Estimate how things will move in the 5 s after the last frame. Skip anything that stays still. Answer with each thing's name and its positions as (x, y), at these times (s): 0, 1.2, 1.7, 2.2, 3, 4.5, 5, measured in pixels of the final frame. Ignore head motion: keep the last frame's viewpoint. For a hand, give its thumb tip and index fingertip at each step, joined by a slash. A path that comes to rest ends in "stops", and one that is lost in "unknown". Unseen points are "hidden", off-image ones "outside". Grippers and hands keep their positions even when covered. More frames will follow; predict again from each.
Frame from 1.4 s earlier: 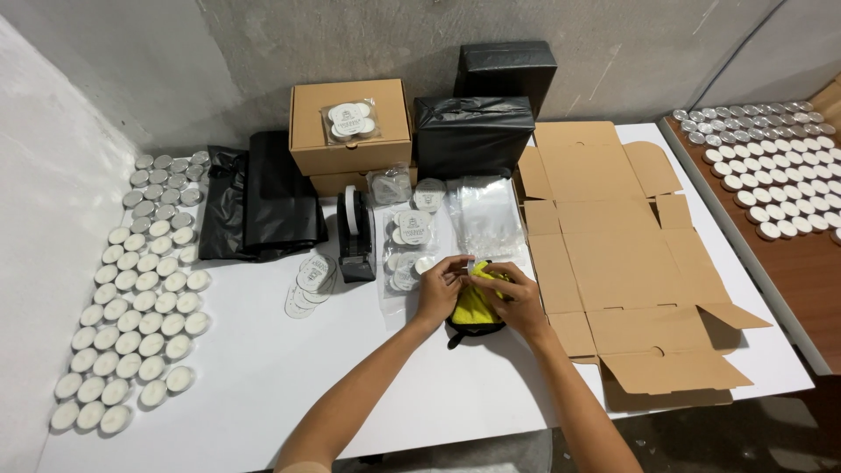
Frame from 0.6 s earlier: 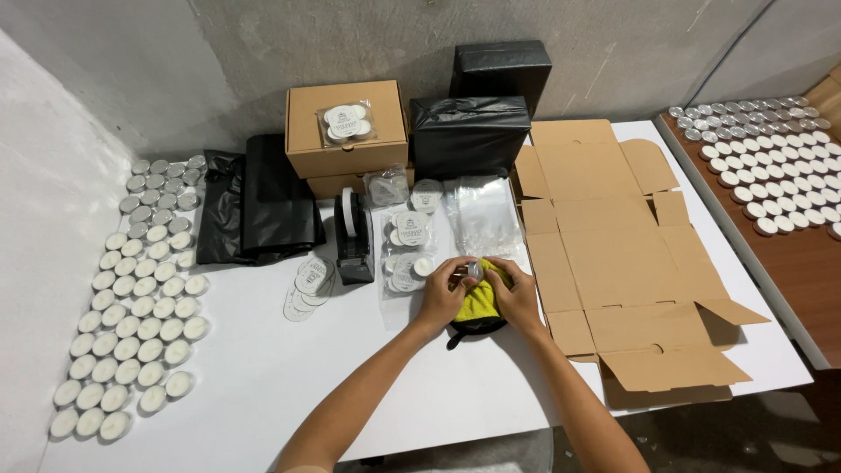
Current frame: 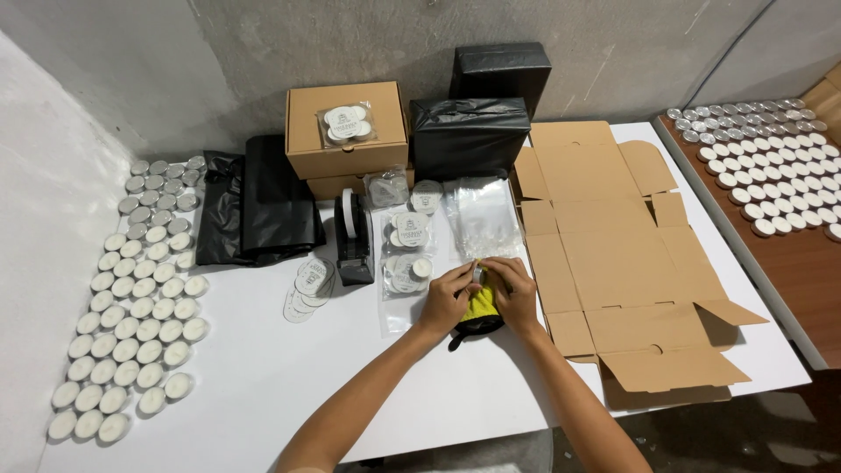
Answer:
left hand: (481, 281)/(481, 262) (476, 282)/(478, 264) (474, 281)/(476, 263) (466, 272)/(467, 256) (465, 271)/(471, 254) (471, 279)/(471, 260) (476, 276)/(479, 264)
right hand: (490, 265)/(479, 260) (492, 266)/(480, 260) (488, 269)/(478, 260) (474, 289)/(481, 270) (479, 277)/(474, 263) (483, 279)/(474, 278) (489, 272)/(488, 261)

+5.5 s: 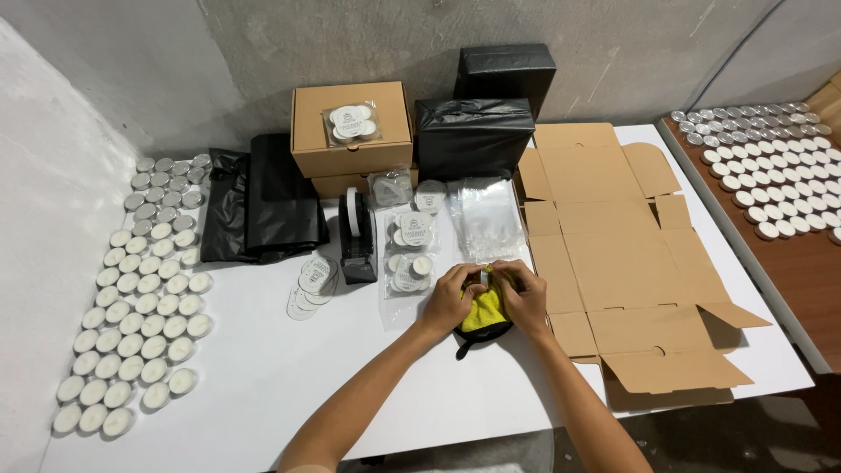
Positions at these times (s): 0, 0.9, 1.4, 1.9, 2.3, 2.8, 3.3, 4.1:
left hand: (483, 280)/(483, 268) (477, 278)/(479, 266) (472, 268)/(471, 253) (474, 269)/(474, 253) (472, 270)/(473, 255) (476, 275)/(483, 262) (468, 272)/(475, 256) (476, 273)/(481, 258)

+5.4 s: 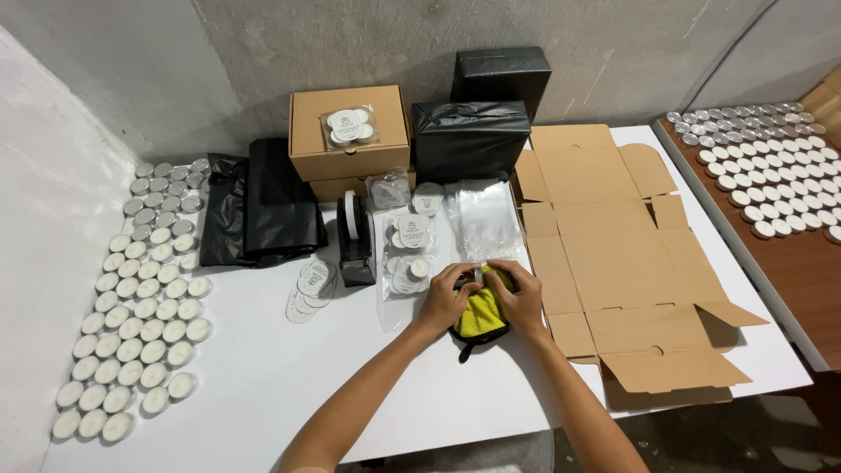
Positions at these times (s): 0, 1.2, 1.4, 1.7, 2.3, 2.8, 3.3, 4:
yellow and black cloth: (481, 314) (479, 314) (480, 315) (479, 318) (469, 318) (467, 321) (465, 319) (461, 318)
white tealight candle in metal cup: (478, 276) (468, 266) (470, 267) (471, 273) (441, 287) (439, 295) hidden hidden
left hand: (477, 278)/(480, 265) (469, 270)/(469, 258) (472, 271)/(473, 258) (478, 276)/(473, 260) (438, 276)/(441, 295) (436, 280)/(437, 306) (424, 329)/(410, 307) (387, 312)/(396, 307)
right hand: (489, 270)/(487, 262) (478, 282)/(476, 276) (483, 274)/(484, 267) (479, 284)/(473, 259) (467, 290)/(445, 280) (457, 292)/(456, 293) (460, 290)/(429, 279) (459, 289)/(454, 262)

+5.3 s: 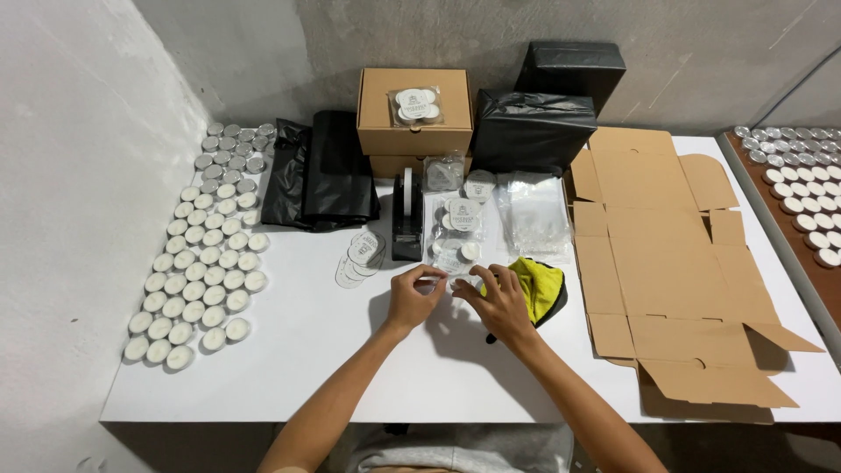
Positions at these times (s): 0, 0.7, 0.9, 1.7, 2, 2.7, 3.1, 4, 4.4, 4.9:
white tealight candle in metal cup: hidden (454, 270) (454, 267) (453, 264) (457, 265) (471, 243) stops
left hand: (445, 280)/(447, 277) (446, 282)/(448, 281) (447, 282)/(449, 278) (454, 284)/(454, 280) (461, 292)/(446, 265) (443, 283)/(445, 282) (456, 298)/(448, 275) (459, 308)/(455, 269) (457, 300)/(448, 259) (458, 301)/(447, 262)
right hand: (458, 288)/(463, 286) (454, 280)/(456, 280) (454, 279)/(458, 278) (468, 280)/(454, 267) (466, 276)/(469, 274) (471, 282)/(455, 264) (480, 273)/(466, 255) (467, 272)/(473, 260) (464, 276)/(469, 259) (459, 281)/(458, 252)

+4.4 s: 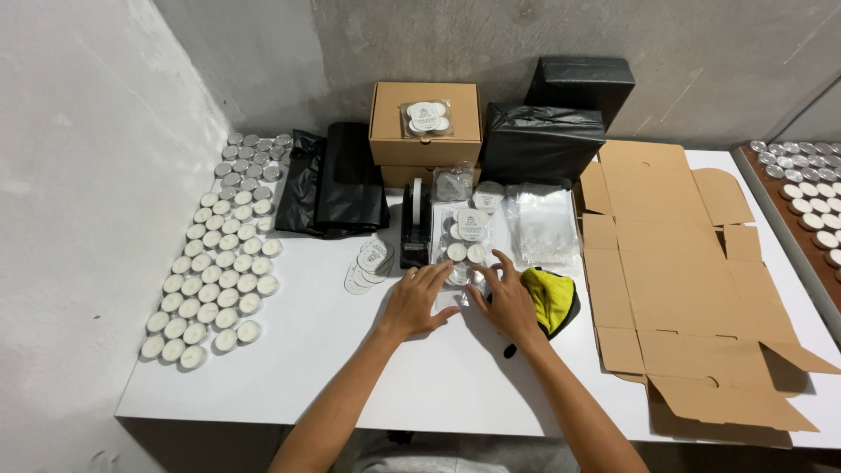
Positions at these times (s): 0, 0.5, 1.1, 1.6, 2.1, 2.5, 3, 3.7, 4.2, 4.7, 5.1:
yellow and black cloth: (549, 300) (549, 300) (549, 300) (549, 300) (549, 300) (526, 305) (565, 314) (546, 322) stops
white tealight candle in metal cup: (271, 247) (271, 247) (271, 247) (287, 252) (302, 256) (384, 263) (555, 285) (550, 287) (542, 280) stops
left hand: (461, 310)/(454, 269) (462, 311)/(453, 272) (409, 266)/(395, 269) (291, 256)/(270, 237) (312, 262)/(297, 248) (395, 270)/(386, 250) (553, 291)/(553, 274) (548, 291)/(548, 274) (541, 291)/(539, 271) stops
right hand: (469, 286)/(475, 269) (464, 291)/(463, 262) (465, 289)/(471, 262) (461, 288)/(478, 262) (470, 283)/(479, 261) (547, 292)/(550, 255) (573, 279)/(571, 272) (560, 287)/(555, 278) (558, 280)/(547, 273) (552, 281)/(548, 264) (547, 280)/(545, 265)

